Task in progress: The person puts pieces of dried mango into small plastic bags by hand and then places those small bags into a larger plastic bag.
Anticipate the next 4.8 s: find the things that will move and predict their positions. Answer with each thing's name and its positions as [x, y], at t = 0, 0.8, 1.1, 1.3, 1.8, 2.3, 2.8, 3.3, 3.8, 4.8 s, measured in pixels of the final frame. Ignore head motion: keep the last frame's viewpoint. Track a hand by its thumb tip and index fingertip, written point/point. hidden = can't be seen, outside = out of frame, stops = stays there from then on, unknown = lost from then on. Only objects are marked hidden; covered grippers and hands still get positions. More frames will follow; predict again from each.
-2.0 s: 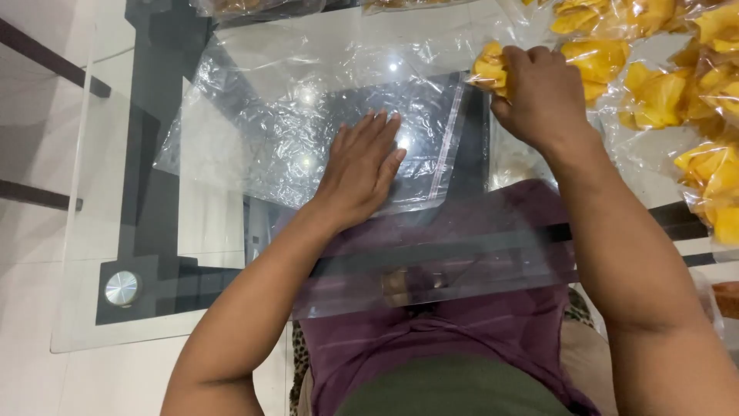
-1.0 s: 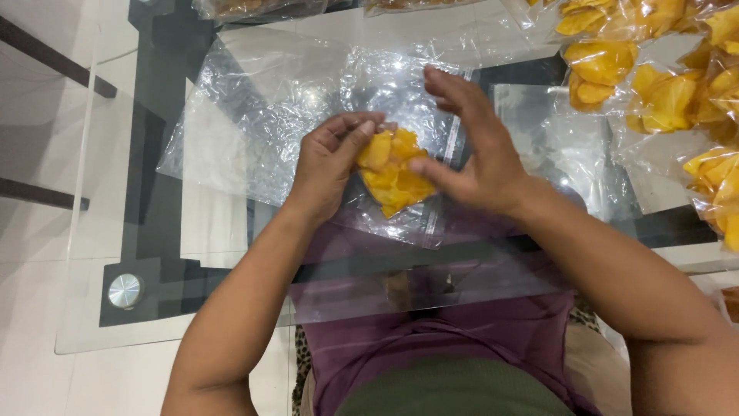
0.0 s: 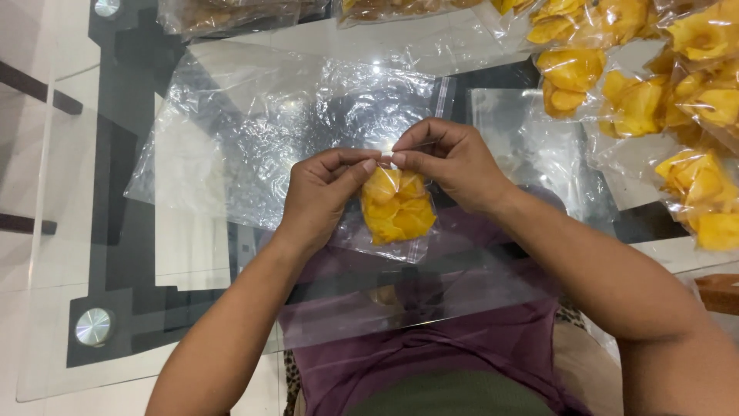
small clear bag of dried mango: [397, 203] [403, 206] [403, 206] [402, 207] [391, 214] [391, 213] [387, 217] [390, 218] [395, 210] [393, 196]
left hand: [374, 163]/[377, 151] [366, 163]/[374, 145] [368, 162]/[375, 141] [362, 163]/[370, 144] [369, 157]/[369, 146] [359, 161]/[367, 143] [369, 160]/[368, 150] [372, 164]/[365, 139] [367, 157]/[370, 144] [348, 165]/[367, 148]
right hand: [389, 161]/[392, 147] [396, 156]/[390, 140] [400, 154]/[395, 141] [402, 155]/[397, 145] [392, 155]/[388, 140] [404, 149]/[397, 139] [401, 158]/[386, 153] [399, 159]/[392, 146] [405, 150]/[398, 138] [413, 140]/[400, 138]

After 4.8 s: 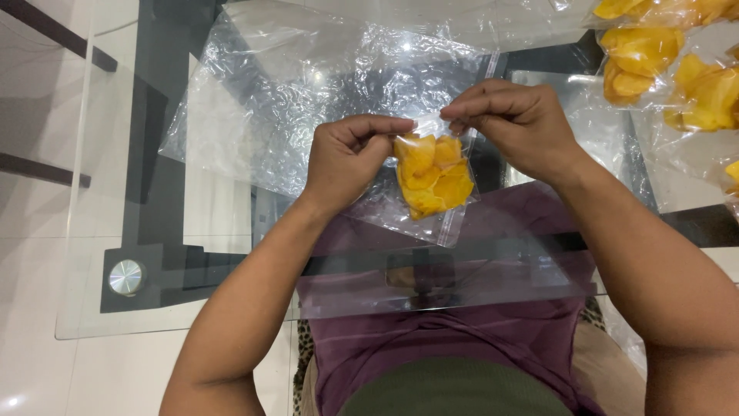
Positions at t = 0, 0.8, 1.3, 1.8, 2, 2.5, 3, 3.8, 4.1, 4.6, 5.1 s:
small clear bag of dried mango: [433, 173] [431, 170] [431, 158] [400, 93] [394, 100] [464, 36] [490, 25] [481, 62] [451, 116] [414, 146] [331, 155]
large clear plastic bag: [330, 119] [330, 119] [330, 119] [330, 119] [330, 119] [330, 119] [332, 116] [322, 107] [329, 111] [360, 118] [409, 133]
left hand: [388, 136]/[411, 119] [406, 130]/[405, 115] [409, 129]/[405, 109] [392, 119]/[388, 102] [428, 147]/[432, 137] [452, 169]/[443, 127] [413, 149]/[402, 109] [376, 114]/[377, 72] [387, 123]/[386, 72] [432, 151]/[439, 99] [486, 192]/[499, 138]
right hand: [460, 115]/[447, 111] [451, 127]/[442, 111] [454, 117]/[444, 114] [462, 109]/[455, 111] [444, 117]/[427, 130] [506, 61]/[493, 65] [541, 33]/[528, 30] [538, 36]/[528, 35] [486, 89]/[481, 92] [445, 135]/[445, 103] [421, 143]/[393, 110]

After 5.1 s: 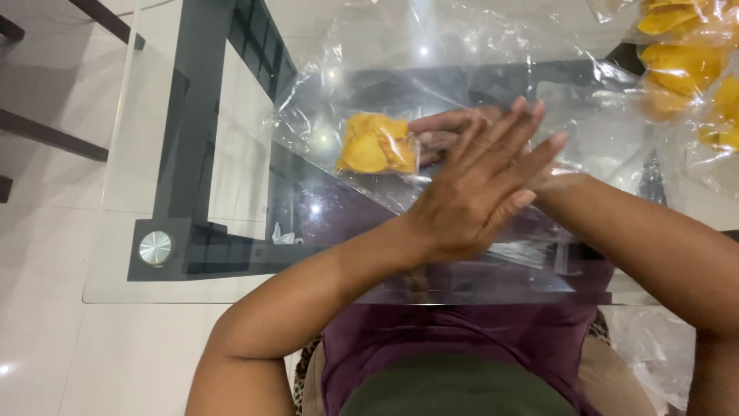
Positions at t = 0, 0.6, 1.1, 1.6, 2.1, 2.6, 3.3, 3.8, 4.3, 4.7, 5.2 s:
small clear bag of dried mango: [376, 144] [308, 145] [315, 153] [326, 154] [323, 140] [364, 140] [367, 135] stops
small clear bag of dried mango: [679, 79] [679, 79] [679, 79] [679, 79] [679, 79] [679, 79] [690, 80] [709, 67] outside [491, 116] [495, 117]
large clear plastic bag: [462, 127] [461, 142] [476, 147] [477, 142] [450, 110] [468, 97] [471, 88] stops
left hand: [531, 192]/[553, 139] [541, 232]/[558, 145] [347, 89]/[348, 61] [346, 97]/[348, 65] [323, 57]/[312, 73] [389, 106]/[372, 113] [428, 126]/[405, 83] [429, 127]/[404, 85] [442, 113]/[426, 59] [489, 172]/[478, 119] [446, 121]/[441, 92]
right hand: [466, 140]/[441, 105] [366, 150]/[346, 141] [359, 152]/[341, 143] [414, 154]/[402, 119] [644, 39]/[588, 72] [612, 61]/[625, 48] [650, 78]/[733, 29] [711, 36]/outside outside [507, 114]/[538, 77] [512, 124]/[533, 72]

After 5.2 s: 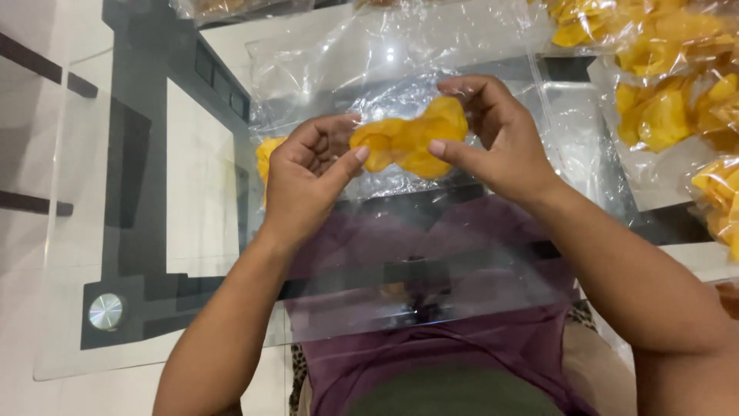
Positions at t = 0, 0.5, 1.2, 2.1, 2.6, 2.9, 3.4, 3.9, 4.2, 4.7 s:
small clear bag of dried mango: [412, 141] [417, 209] [409, 203] [421, 215] [439, 195] [427, 200] stops
left hand: [365, 151]/[357, 123] [385, 166]/[380, 135] [386, 161]/[385, 153] [403, 158]/[403, 146] [418, 130]/[421, 121] [399, 142]/[400, 127] [391, 146]/[401, 129] [393, 150]/[400, 130] [392, 152]/[399, 131] [373, 154]/[394, 145]
right hand: [431, 145]/[443, 92] [402, 204]/[394, 177] [408, 168]/[408, 152] [411, 155]/[409, 150] [437, 116]/[436, 124] [424, 133]/[424, 117] [435, 129]/[433, 118] [436, 134]/[430, 116] [441, 134]/[432, 119] [445, 132]/[434, 129]

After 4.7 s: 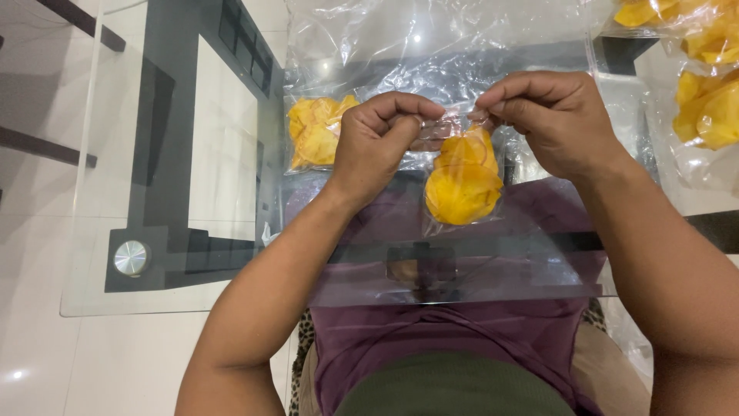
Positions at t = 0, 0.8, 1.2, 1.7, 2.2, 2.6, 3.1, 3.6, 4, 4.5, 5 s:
small clear bag of dried mango: [463, 174] [463, 174] [466, 171] [471, 168] [466, 159] [460, 153] [464, 153] [431, 95] [420, 101] [526, 16] [644, 14]
left hand: [414, 120]/[438, 112] [442, 121]/[439, 95] [444, 125]/[441, 103] [442, 123]/[449, 102] [426, 117]/[445, 112] [433, 111]/[437, 87] [450, 109]/[449, 102] [449, 125]/[451, 106] [461, 143]/[469, 127] [457, 124]/[447, 62] [447, 132]/[418, 93]
right hand: [491, 105]/[480, 100] [494, 113]/[481, 105] [478, 117]/[467, 96] [486, 115]/[477, 97] [487, 105]/[479, 94] [489, 103]/[475, 95] [488, 101]/[476, 99] [484, 108]/[457, 127] [464, 111]/[458, 145] [565, 25]/[557, 47] outside/[684, 2]

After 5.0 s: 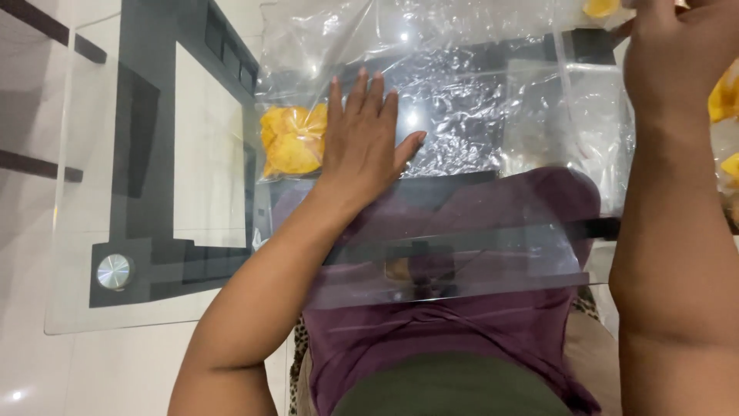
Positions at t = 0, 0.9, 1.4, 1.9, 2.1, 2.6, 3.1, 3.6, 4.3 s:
small clear bag of dried mango: [297, 141] [297, 141] [297, 141] [297, 141] [297, 141] [297, 141] [297, 141] [297, 141] [336, 168]
small clear bag of dried mango: [606, 7] [594, 22] [619, 10] [468, 100] [463, 97] [424, 97] [433, 81] [402, 88] [351, 98]
large clear plastic bag: [410, 86] [417, 86] [415, 82] [411, 91] [411, 91] [402, 93] [402, 91] [418, 130] [440, 130]
left hand: [422, 133]/[392, 94] [467, 97]/[460, 77] [454, 68]/[456, 37] [483, 89]/[481, 54] [515, 111]/[494, 57] [503, 100]/[516, 104] [542, 121]/[556, 107] [483, 76]/[463, 17] [331, 118]/[309, 67]
right hand: outside outside/[688, 2] outside/[705, 8] [521, 101]/[510, 110] [513, 94]/[507, 92] [495, 87]/[486, 80] [532, 102]/[545, 120] [507, 160]/[458, 157] [423, 96]/[410, 110]

